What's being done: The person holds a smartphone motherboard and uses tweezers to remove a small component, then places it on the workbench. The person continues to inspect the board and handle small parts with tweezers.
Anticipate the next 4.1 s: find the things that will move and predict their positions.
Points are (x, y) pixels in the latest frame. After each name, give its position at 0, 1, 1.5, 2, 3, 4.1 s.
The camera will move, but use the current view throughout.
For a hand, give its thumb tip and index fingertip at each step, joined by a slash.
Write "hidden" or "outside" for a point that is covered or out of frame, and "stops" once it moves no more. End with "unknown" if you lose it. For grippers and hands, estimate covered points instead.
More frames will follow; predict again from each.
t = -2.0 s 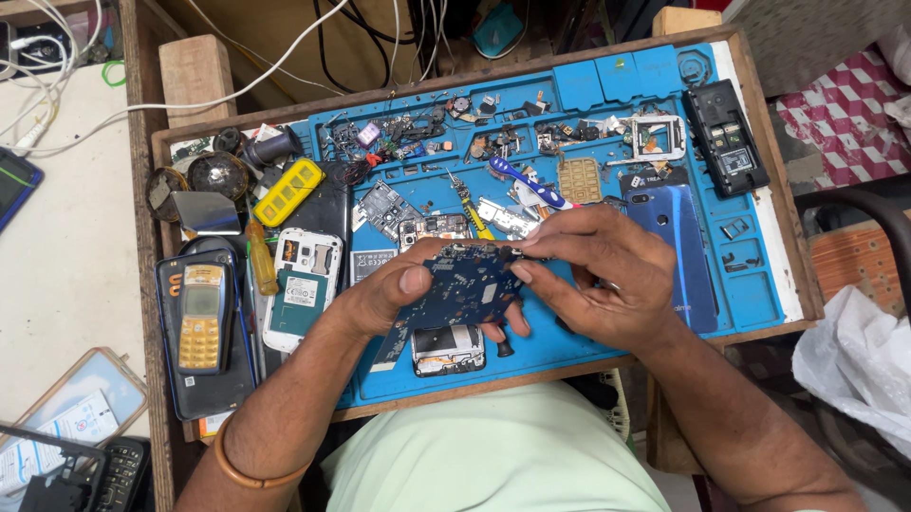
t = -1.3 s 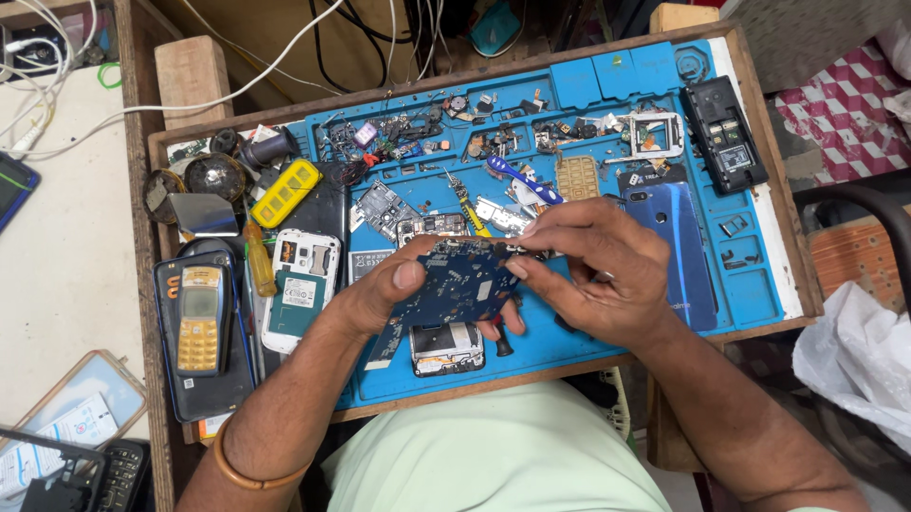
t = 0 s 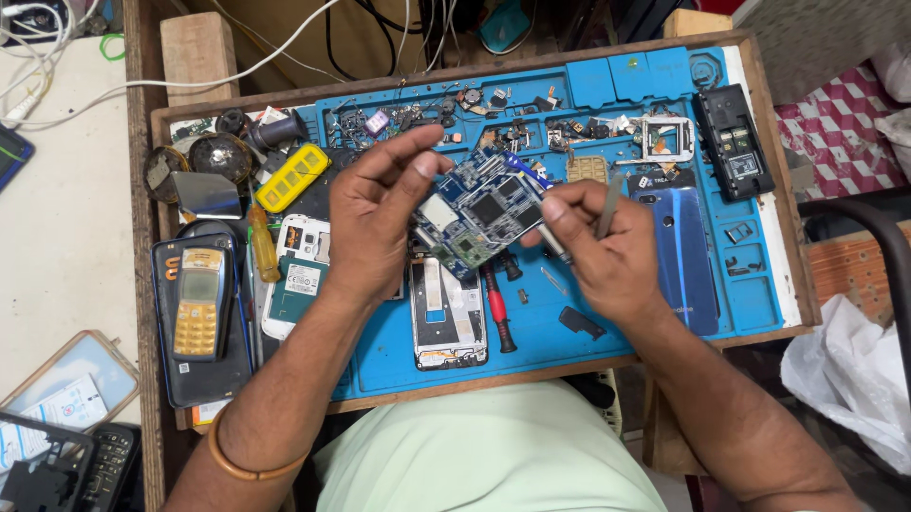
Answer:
blue circuit board: (480, 210) (465, 193) (456, 198) (448, 188) (466, 147) (471, 147)
metal tweezers: (608, 210) (590, 220) (577, 233) (576, 235) (600, 214) (605, 212)
left hand: (433, 167)/(439, 134) (433, 178)/(443, 174) (423, 169)/(448, 166) (410, 163)/(435, 161) (455, 202)/(434, 144) (429, 188)/(439, 147)
right hand: (551, 210)/(539, 213) (541, 223)/(521, 208) (524, 250)/(505, 225) (521, 262)/(507, 224) (539, 227)/(532, 201) (544, 222)/(543, 175)

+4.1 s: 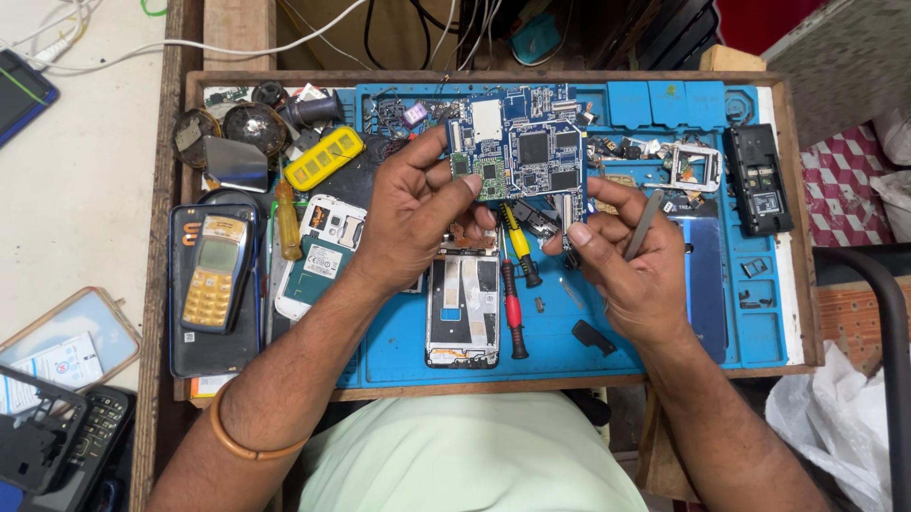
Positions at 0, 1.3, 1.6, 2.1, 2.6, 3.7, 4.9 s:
blue circuit board: (518, 148) (515, 152) (510, 156) (509, 155) (500, 162) (485, 172) (493, 167)
metal tweezers: (641, 229) (634, 239) (628, 244) (634, 235) (625, 239) (608, 246) (618, 235)
left hand: (474, 183)/(487, 144) (493, 208)/(466, 109) (493, 205)/(467, 119) (490, 191)/(463, 111) (479, 173)/(464, 115) (509, 206)/(472, 108) (487, 199)/(465, 97)
right hand: (579, 231)/(582, 185) (571, 236)/(580, 195) (567, 239)/(574, 200) (571, 238)/(575, 195) (564, 244)/(568, 198) (548, 256)/(554, 210) (558, 244)/(560, 187)

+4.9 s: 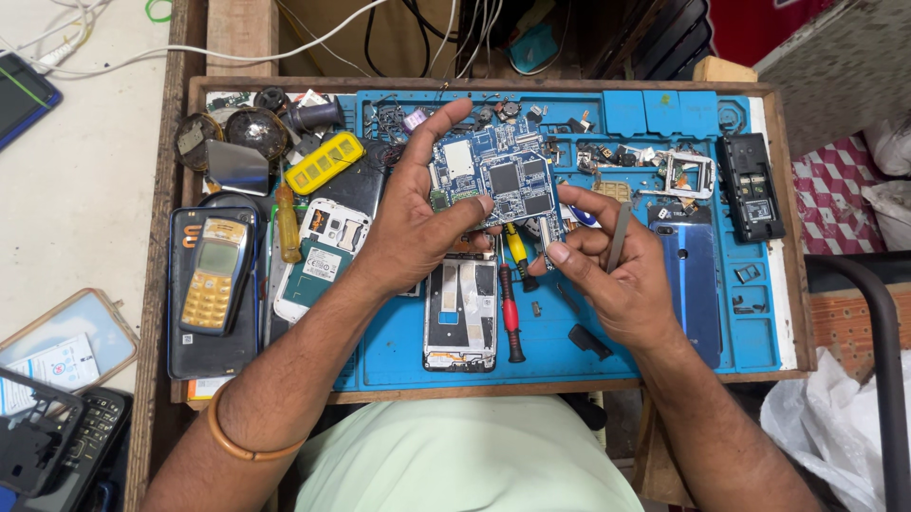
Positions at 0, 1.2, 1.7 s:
blue circuit board: (494, 174) (471, 200) (467, 181)
metal tweezers: (616, 240) (542, 282) (559, 284)
left hand: (488, 204)/(467, 104) (477, 167)/(466, 150) (457, 161)/(451, 128)
right hand: (557, 250)/(560, 193) (524, 297)/(528, 243) (653, 202)/(683, 125)

